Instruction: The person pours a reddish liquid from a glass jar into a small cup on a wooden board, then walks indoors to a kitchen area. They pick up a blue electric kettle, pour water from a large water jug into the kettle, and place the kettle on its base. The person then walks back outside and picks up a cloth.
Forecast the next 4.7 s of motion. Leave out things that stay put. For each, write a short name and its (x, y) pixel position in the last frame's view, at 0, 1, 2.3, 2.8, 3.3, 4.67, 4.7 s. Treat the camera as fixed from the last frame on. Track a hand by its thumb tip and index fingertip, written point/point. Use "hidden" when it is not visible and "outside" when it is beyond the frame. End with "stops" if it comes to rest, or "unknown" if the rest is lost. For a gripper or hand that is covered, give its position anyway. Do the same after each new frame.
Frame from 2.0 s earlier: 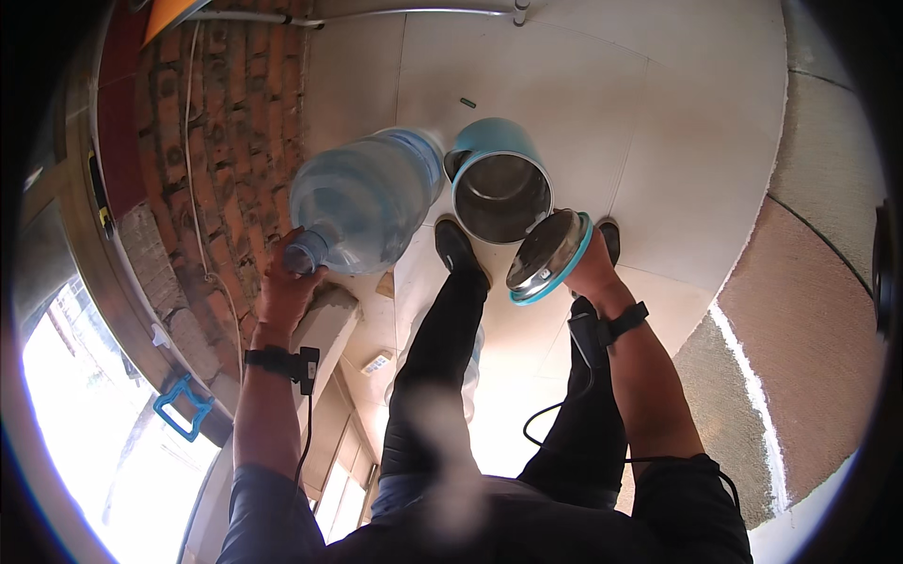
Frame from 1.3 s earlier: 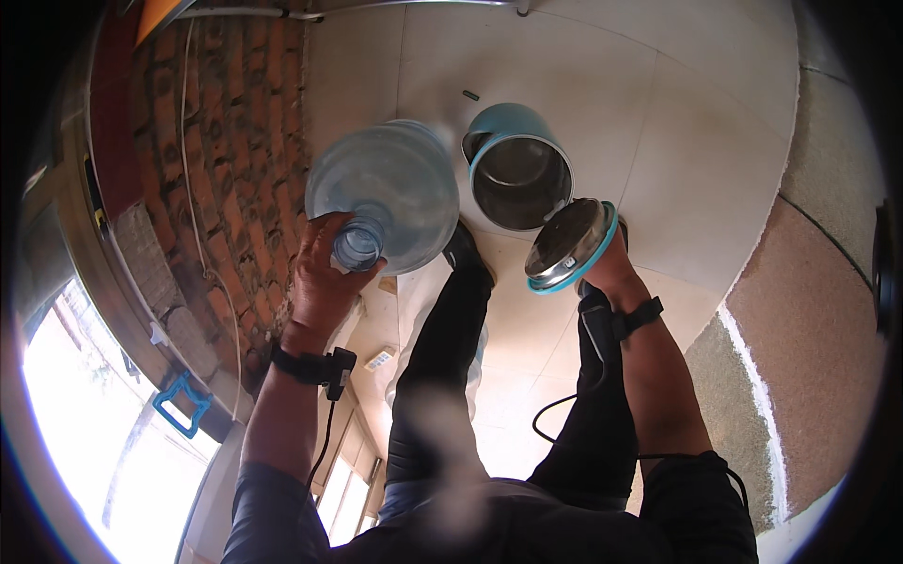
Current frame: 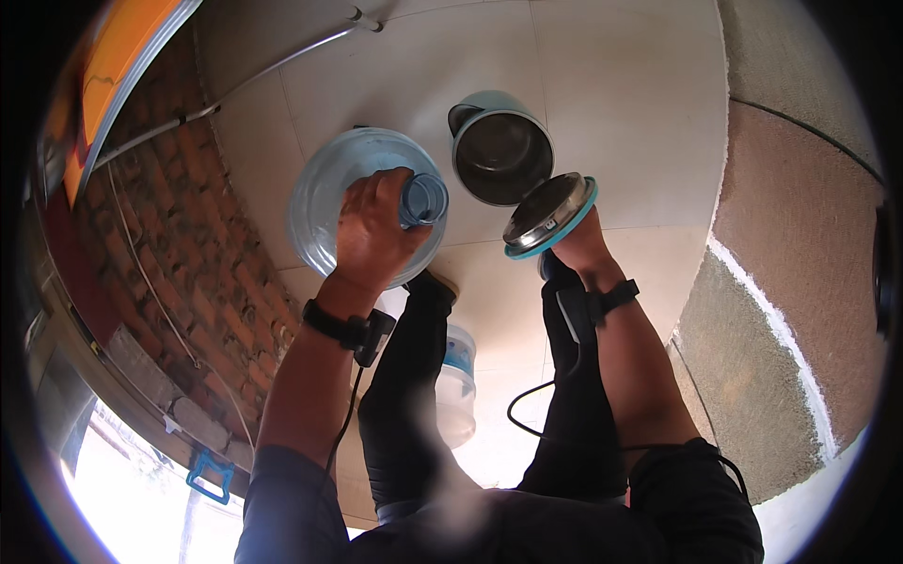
large translucent blue water jug: (364, 207) (400, 180) (409, 175) (408, 175) hidden (409, 176) (409, 176)
blue electric kettle with hinged lid: (501, 149) (529, 134) (538, 132) stops
left hand: (419, 216)/(408, 170) (483, 176)/(478, 143) (499, 169)/(495, 143) (498, 169)/(494, 144) unknown
right hand: (527, 217)/(531, 201) (553, 192)/(554, 175) stops

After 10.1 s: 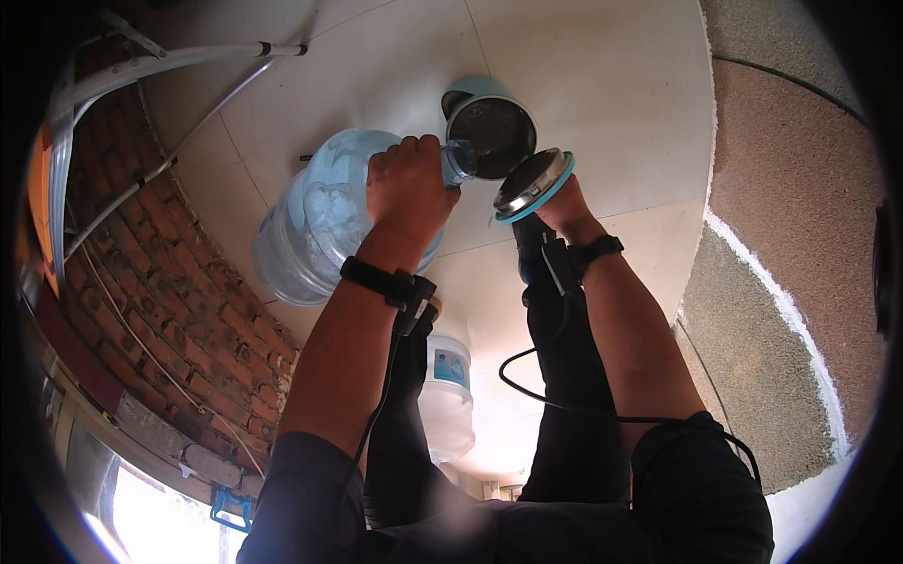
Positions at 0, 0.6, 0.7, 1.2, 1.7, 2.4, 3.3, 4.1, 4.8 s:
large translucent blue water jug: (346, 216) (346, 216) (346, 216) (345, 215) (345, 215) (345, 215) (344, 216) (344, 215) (267, 296)
left hand: (444, 186)/(432, 161) (444, 186)/(431, 160) (443, 187)/(431, 161) (443, 185)/(432, 162) (443, 185)/(432, 162) (445, 184)/(431, 160) (444, 187)/(430, 160) (443, 185)/(430, 161) (269, 342)/(232, 306)
right hand: (512, 194)/(520, 172) (518, 190)/(519, 174) (518, 190)/(519, 173) (516, 191)/(517, 174) (516, 191)/(518, 173) (516, 191)/(517, 174) (516, 192)/(517, 175) (511, 196)/(517, 176) (531, 186)/(534, 168)

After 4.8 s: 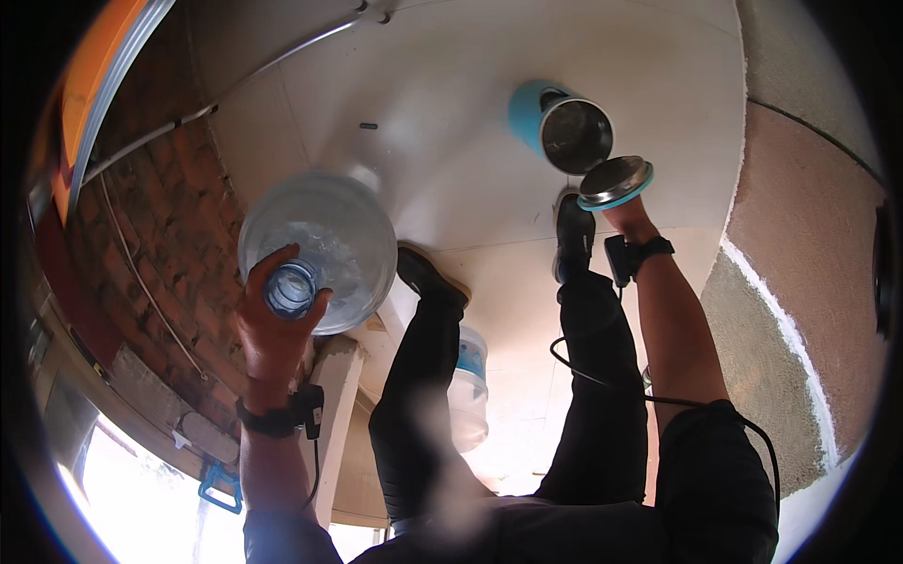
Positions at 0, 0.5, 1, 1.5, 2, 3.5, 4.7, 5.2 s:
large translucent blue water jug: (317, 252) (299, 272) (305, 267) (266, 296) stops
blue electric kettle with hinged lid: (560, 127) (571, 128) (568, 120) (696, 151) hidden hidden hidden hidden
left hand: (324, 299)/(291, 252) (278, 361)/(252, 323) (288, 386)/(259, 365) (364, 458)/(335, 433) (348, 541)/(268, 436) unknown
right hand: (584, 192)/(589, 175) (597, 194)/(606, 171) (591, 193)/(596, 159) (712, 265)/(715, 234) unknown

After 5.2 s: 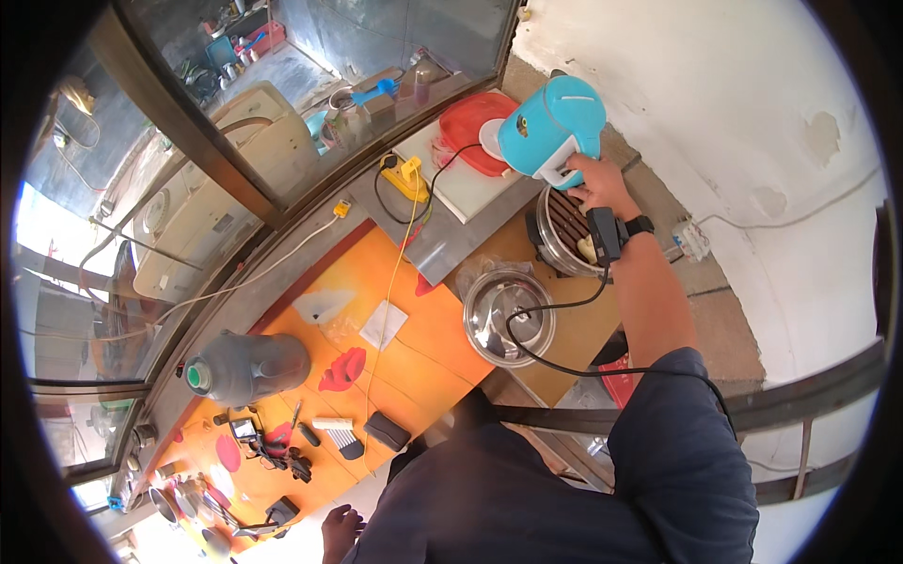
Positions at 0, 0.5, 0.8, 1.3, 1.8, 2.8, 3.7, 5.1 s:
blue electric kettle with hinged lid: (552, 128) (535, 119) (529, 117) (528, 117) (527, 121) (527, 121) (527, 121) hidden
left hand: (354, 510)/(350, 508) (358, 506)/(363, 508) (364, 505)/(366, 506) (373, 505)/(369, 505) (375, 505)/(372, 505) (407, 524)/(404, 519) outside outside
right hand: (570, 161)/(572, 156) (553, 168)/(549, 145) (546, 164)/(542, 140) (540, 130)/(543, 132) (563, 119)/(560, 132) (496, 284)/(499, 287) (372, 489)/(368, 472) outside

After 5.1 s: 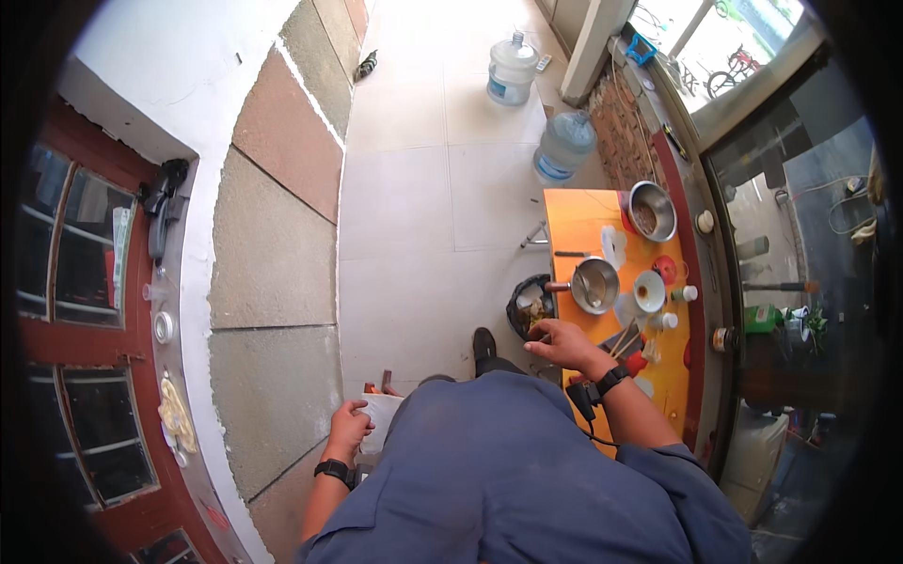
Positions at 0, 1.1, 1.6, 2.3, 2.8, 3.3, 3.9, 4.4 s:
left hand: (365, 418)/(365, 404) (327, 111)/(330, 112) (347, 44)/(349, 47) outside outside outside outside outside
right hand: (528, 347)/(532, 335) (487, 99)/(494, 114) (475, 20)/(479, 30) (502, 1)/(504, 11) outside outside outside outside

